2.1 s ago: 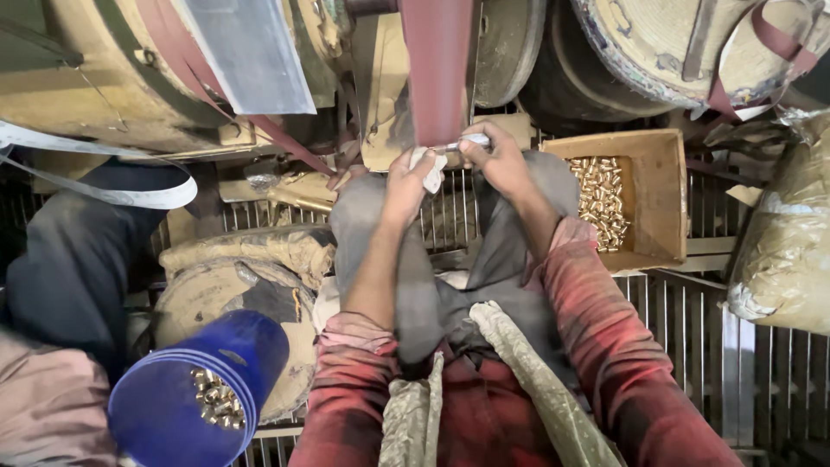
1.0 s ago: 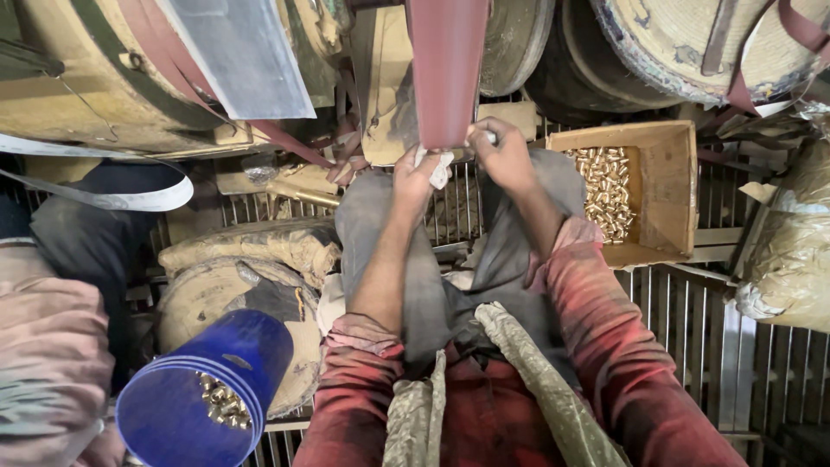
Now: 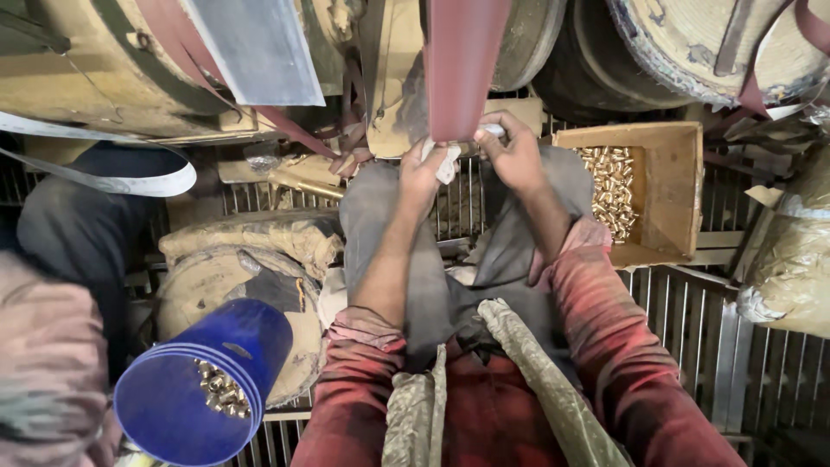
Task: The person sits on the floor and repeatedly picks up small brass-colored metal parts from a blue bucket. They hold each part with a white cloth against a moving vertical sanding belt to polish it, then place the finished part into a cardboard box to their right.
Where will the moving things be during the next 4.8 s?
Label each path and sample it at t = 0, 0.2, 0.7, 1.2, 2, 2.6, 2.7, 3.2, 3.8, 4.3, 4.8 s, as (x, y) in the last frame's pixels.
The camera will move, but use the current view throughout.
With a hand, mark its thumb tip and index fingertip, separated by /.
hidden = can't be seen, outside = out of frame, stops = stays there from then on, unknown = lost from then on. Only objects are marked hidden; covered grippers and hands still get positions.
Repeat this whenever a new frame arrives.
white cloth: (445, 163) (444, 163) (433, 174) (299, 265) (214, 321) (202, 334) (167, 362) (372, 277) (335, 236) (435, 208) (440, 156)
silver holder rod: (490, 131) (494, 130) (470, 159) (540, 163) (638, 168) (650, 179) (653, 182) (427, 255) (499, 221) (491, 201) (487, 129)
small brass part: hidden hidden hidden hidden hidden hidden hidden (388, 250) (467, 207) (459, 199) (456, 137)
left hand: (445, 145)/(448, 134) (445, 145)/(447, 131) (436, 161)/(441, 149) (309, 274)/(287, 250) (229, 314)/(222, 324) (215, 324)/(208, 327) (172, 341)/(176, 341) (368, 257)/(373, 238) (364, 234)/(338, 216) (448, 211)/(445, 188) (445, 141)/(451, 140)
right hand: (475, 132)/(476, 126) (478, 123)/(475, 129) (476, 139)/(473, 160) (653, 172)/(641, 191) (624, 166)/(615, 172) (633, 180)/(631, 188) (638, 188)/(638, 185) (423, 273)/(419, 246) (484, 232)/(481, 209) (479, 213)/(474, 192) (476, 134)/(477, 122)

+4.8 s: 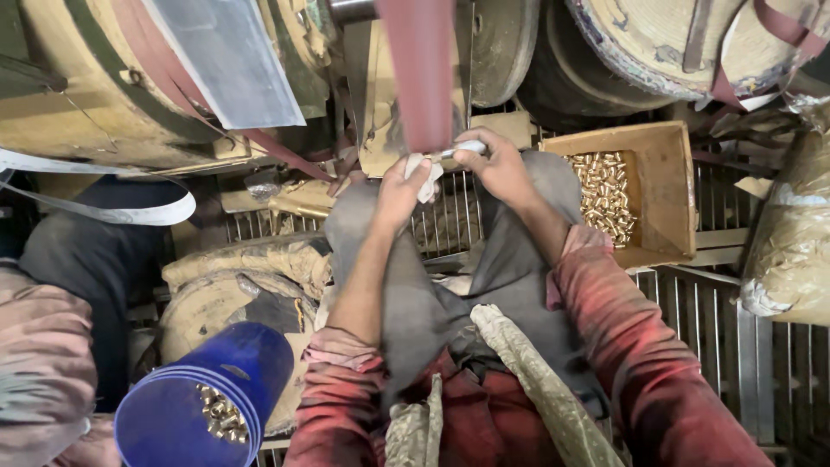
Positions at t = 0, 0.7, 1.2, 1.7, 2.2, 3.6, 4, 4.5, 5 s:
right hand: (456, 154)/(457, 142) (452, 145)/(454, 138) (459, 171)/(459, 157) (455, 144)/(454, 140) (456, 153)/(457, 142) (460, 144)/(459, 149) (459, 156)/(461, 145) (458, 138)/(458, 140) (468, 125)/(464, 158)

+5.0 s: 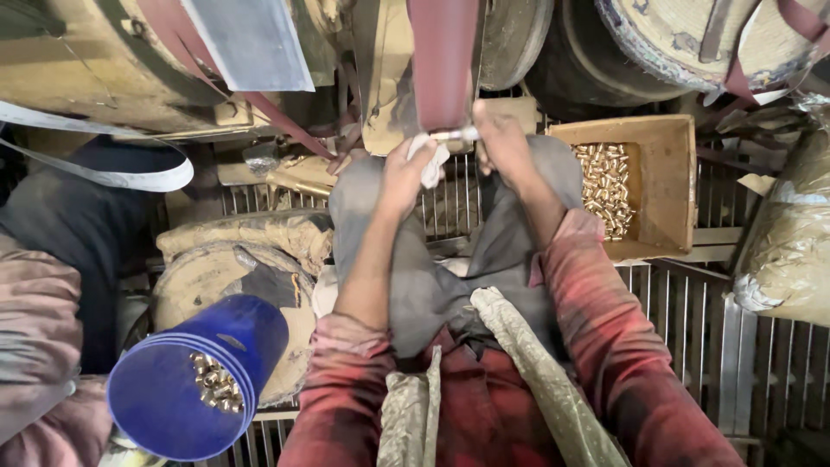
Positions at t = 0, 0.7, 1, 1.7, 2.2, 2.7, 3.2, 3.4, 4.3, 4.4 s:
white cloth: (429, 160) (360, 230) (163, 356) (206, 316) (165, 362) (357, 285) (374, 283) (380, 278) (414, 206) (425, 205)
silver holder rod: (467, 134) (600, 158) (654, 206) (645, 152) (583, 178) (398, 266) (412, 267) (420, 260) (481, 209) (477, 203)
small brass part: (444, 136) (614, 158) hidden hidden hidden hidden hidden hidden hidden hidden
small brass part: hidden hidden hidden hidden (181, 338) (372, 275) (391, 274) (396, 268) (445, 204) (450, 200)
left hand: (432, 143)/(438, 140) (370, 237)/(360, 208) (175, 342)/(174, 337) (213, 315)/(206, 324) (180, 357)/(171, 346) (378, 291)/(364, 265) (387, 290)/(382, 265) (382, 288)/(384, 264) (421, 212)/(417, 189) (441, 204)/(439, 186)
right hand: (478, 105)/(472, 139) (594, 171)/(598, 175) (655, 192)/(649, 206) (632, 163)/(632, 167) (570, 192)/(582, 172) (391, 281)/(384, 261) (403, 278)/(397, 264) (408, 270)/(403, 261) (472, 219)/(466, 196) (465, 215)/(461, 192)

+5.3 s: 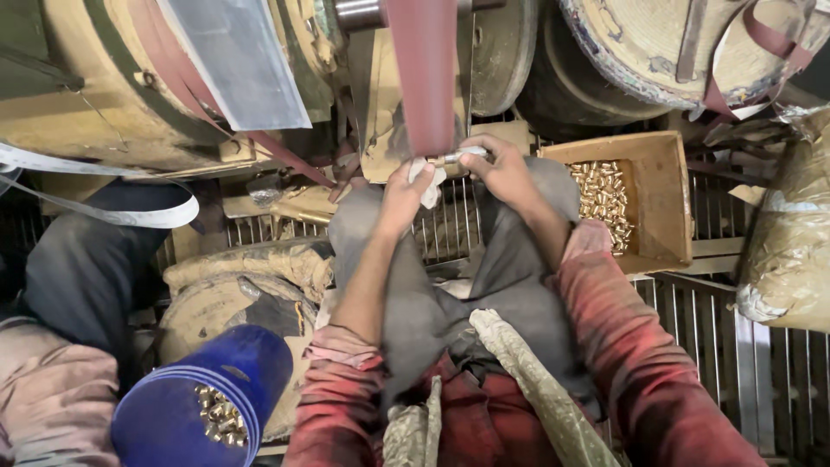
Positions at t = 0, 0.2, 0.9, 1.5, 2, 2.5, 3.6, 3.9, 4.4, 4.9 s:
right hand: (461, 156)/(459, 146) (457, 150)/(456, 142) (463, 176)/(462, 161) (460, 158)/(460, 148) (461, 142)/(458, 147) (464, 127)/(458, 156) (454, 140)/(454, 144) (459, 167)/(462, 154) (457, 149)/(458, 147) (461, 136)/(454, 147)

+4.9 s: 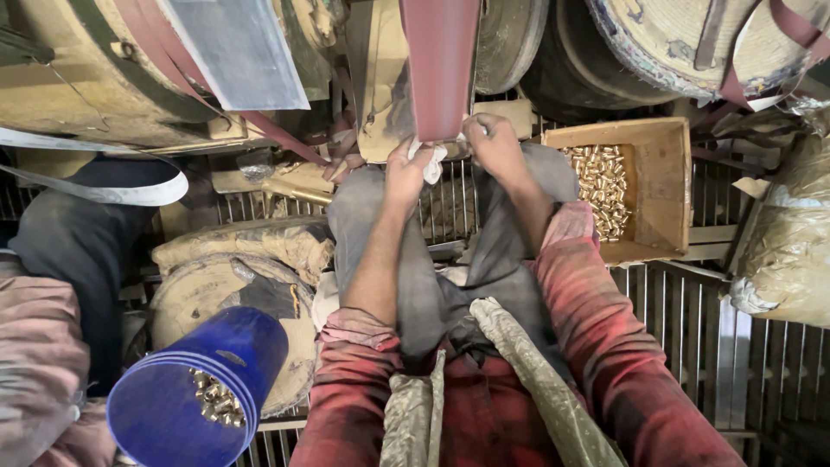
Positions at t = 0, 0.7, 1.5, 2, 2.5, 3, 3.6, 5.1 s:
white cloth: (431, 162) (435, 194) (175, 360) (161, 362) (346, 309) (381, 298) (347, 256) (430, 167)
silver holder rod: (479, 130) hidden hidden (640, 150) (408, 280) (409, 277) (486, 225) (476, 130)
small brass part: (442, 143) (461, 186) hidden hidden hidden hidden hidden hidden
small brass part: hidden hidden hidden hidden (362, 300) (392, 286) (457, 216) (444, 144)
left hand: (431, 147)/(435, 132) (443, 196)/(441, 168) (183, 349)/(179, 352) (165, 347)/(164, 350) (362, 315)/(348, 292) (391, 301)/(383, 276) (361, 266)/(334, 237) (432, 147)/(437, 139)
right hand: (465, 118)/(457, 129) (459, 199)/(460, 180) (614, 178)/(619, 181) (630, 159)/(628, 153) (406, 296)/(397, 270) (407, 286)/(401, 275) (475, 233)/(469, 214) (458, 133)/(457, 126)

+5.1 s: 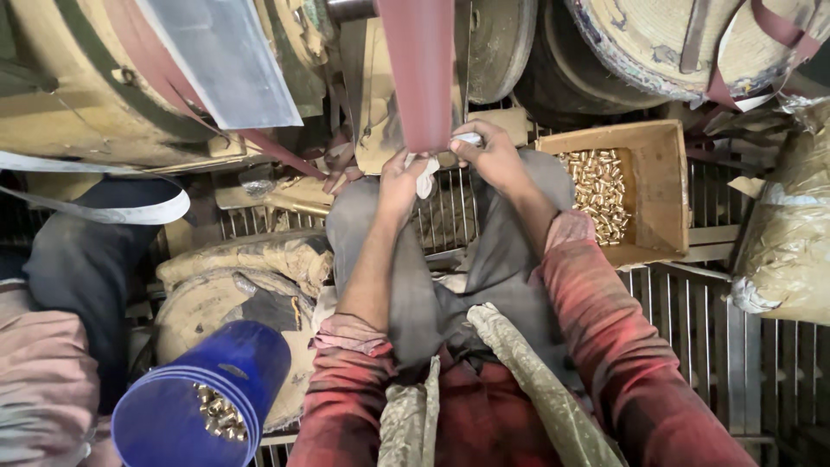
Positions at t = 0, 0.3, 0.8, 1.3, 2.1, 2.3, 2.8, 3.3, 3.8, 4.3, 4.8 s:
silver holder rod: (467, 139) (465, 156) (469, 149) (470, 138) (466, 144) (466, 142) (474, 137) (464, 154) (467, 140) (471, 138) (466, 154)
right hand: (449, 142)/(449, 136) (458, 164)/(458, 156) (457, 152)/(455, 144) (451, 135)/(451, 137) (455, 151)/(458, 136) (454, 147)/(456, 136) (456, 128)/(452, 141) (456, 163)/(457, 147) (453, 140)/(454, 135) (455, 124)/(453, 137) (453, 159)/(456, 148)

